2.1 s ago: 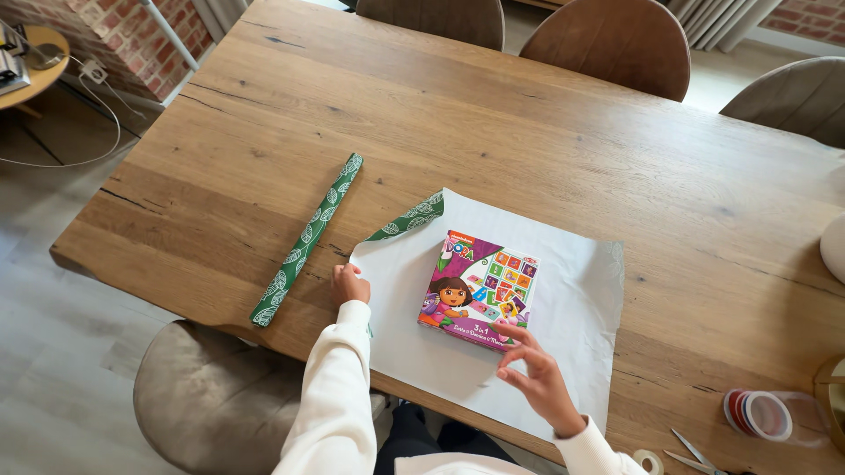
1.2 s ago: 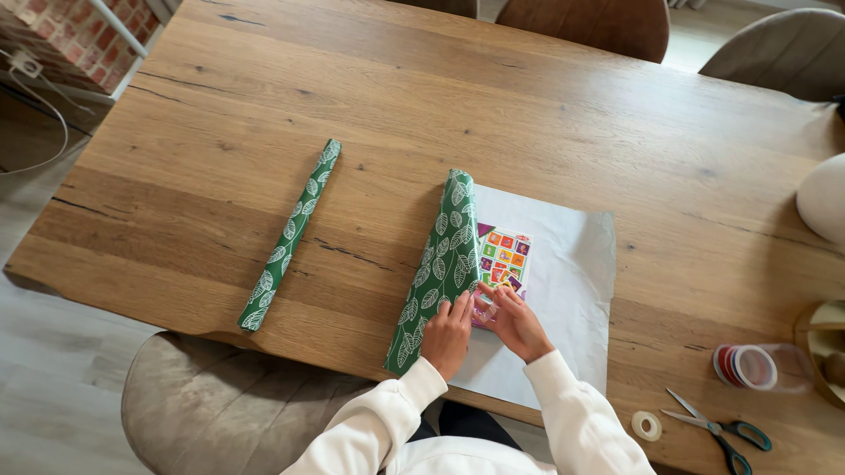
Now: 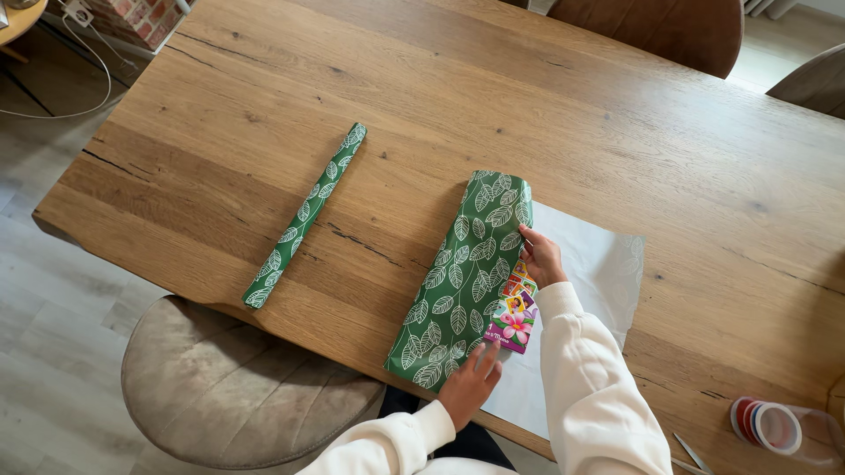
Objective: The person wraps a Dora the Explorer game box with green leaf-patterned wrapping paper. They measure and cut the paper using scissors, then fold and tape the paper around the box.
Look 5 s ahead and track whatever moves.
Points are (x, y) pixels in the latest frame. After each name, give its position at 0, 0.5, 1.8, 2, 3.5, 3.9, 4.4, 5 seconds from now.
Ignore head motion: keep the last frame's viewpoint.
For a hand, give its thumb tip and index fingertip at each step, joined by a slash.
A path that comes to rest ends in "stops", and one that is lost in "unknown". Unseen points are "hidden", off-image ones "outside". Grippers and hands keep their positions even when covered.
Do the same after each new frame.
green leaf-patterned wrapping paper sheet: (508, 297) (508, 297) (519, 297) (519, 299) (519, 313) (518, 312) (514, 314) (480, 300)
small piece of clear tape: hidden hidden hidden hidden (505, 277) (504, 275) (492, 262) (488, 257)
left hand: (478, 380)/(494, 361) (446, 392)/(457, 364) (475, 298)/(475, 264) (490, 293)/(493, 259) (500, 296)/(492, 298) (497, 291)/(489, 294) (489, 269)/(489, 278) (482, 262)/(484, 270)
right hand: (524, 227)/(521, 227) (521, 229)/(521, 231) (522, 228)/(521, 230) (525, 230)/(524, 231) (507, 284)/(514, 270) (514, 281)/(533, 257) (608, 331)/(628, 341) (516, 283)/(519, 294)

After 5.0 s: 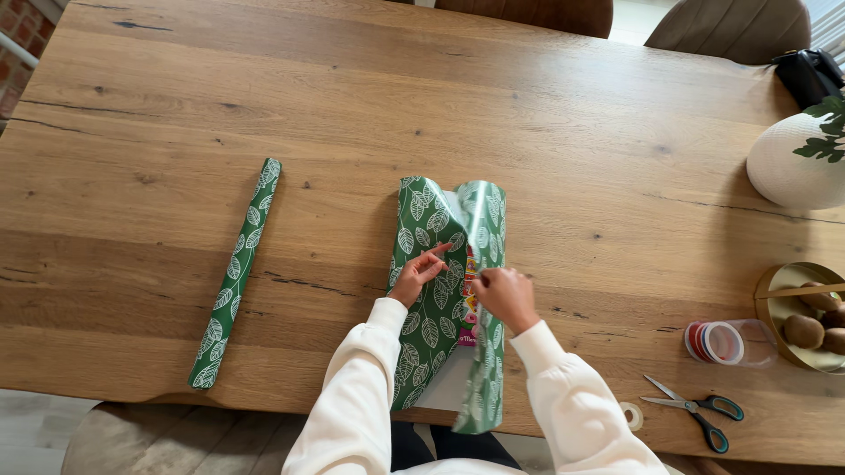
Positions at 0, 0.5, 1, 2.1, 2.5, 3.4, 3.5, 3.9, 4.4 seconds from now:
small piece of clear tape: (445, 260) (436, 258) (426, 252) (421, 249) (435, 267) hidden hidden hidden hidden
left hand: (441, 266)/(445, 273) (431, 257)/(435, 262) (418, 252)/(422, 256) (416, 250)/(417, 251) (433, 274)/(433, 280) (414, 351)/(422, 317) (404, 341)/(407, 308) (370, 301)/(342, 261) (406, 350)/(398, 310)
right hand: (478, 279)/(484, 287) (444, 279)/(452, 286) (432, 276)/(445, 288) (420, 300)/(431, 260) (450, 299)/(461, 263) (460, 307)/(465, 276) (459, 309)/(464, 277) (444, 313)/(449, 280) (429, 316)/(431, 280)

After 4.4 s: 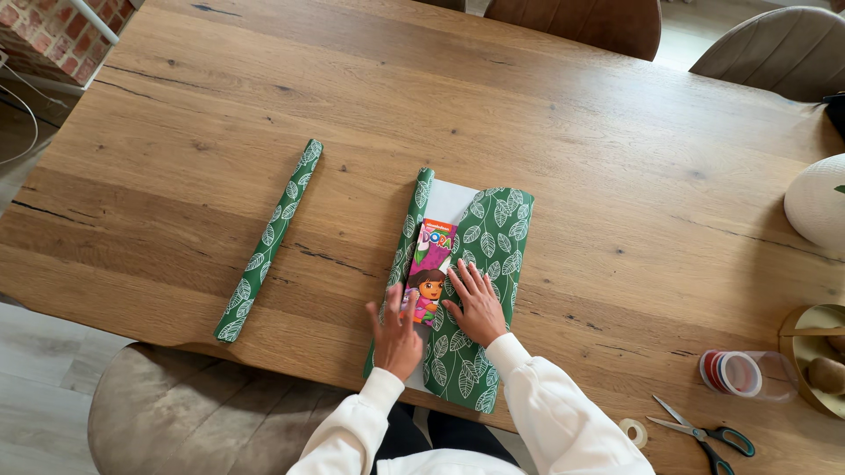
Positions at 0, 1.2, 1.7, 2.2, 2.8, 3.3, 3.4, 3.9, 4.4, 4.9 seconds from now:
green leaf-patterned wrapping paper sheet: (457, 293) (461, 290) (460, 289) (449, 289) (435, 288) (458, 290) stops
small piece of clear tape: hidden (392, 252) (391, 255) (359, 246) (294, 239) hidden hidden hidden hidden hidden
left hand: (417, 329)/(415, 287) (419, 273)/(407, 239) (435, 278)/(408, 240) (397, 270)/(378, 233) (332, 262)/(312, 220) (433, 273)/(445, 235) (459, 280)/(477, 247) (478, 291)/(507, 270) (478, 300)/(504, 281) (474, 301)/(503, 281)
right hand: (443, 300)/(450, 267) (506, 272)/(521, 253) (484, 269)/(499, 246) (450, 271)/(454, 244) (450, 271)/(454, 245) (448, 273)/(453, 247) (449, 275)/(453, 248) (461, 275)/(465, 252) (481, 239)/(479, 227) (471, 225)/(493, 199)

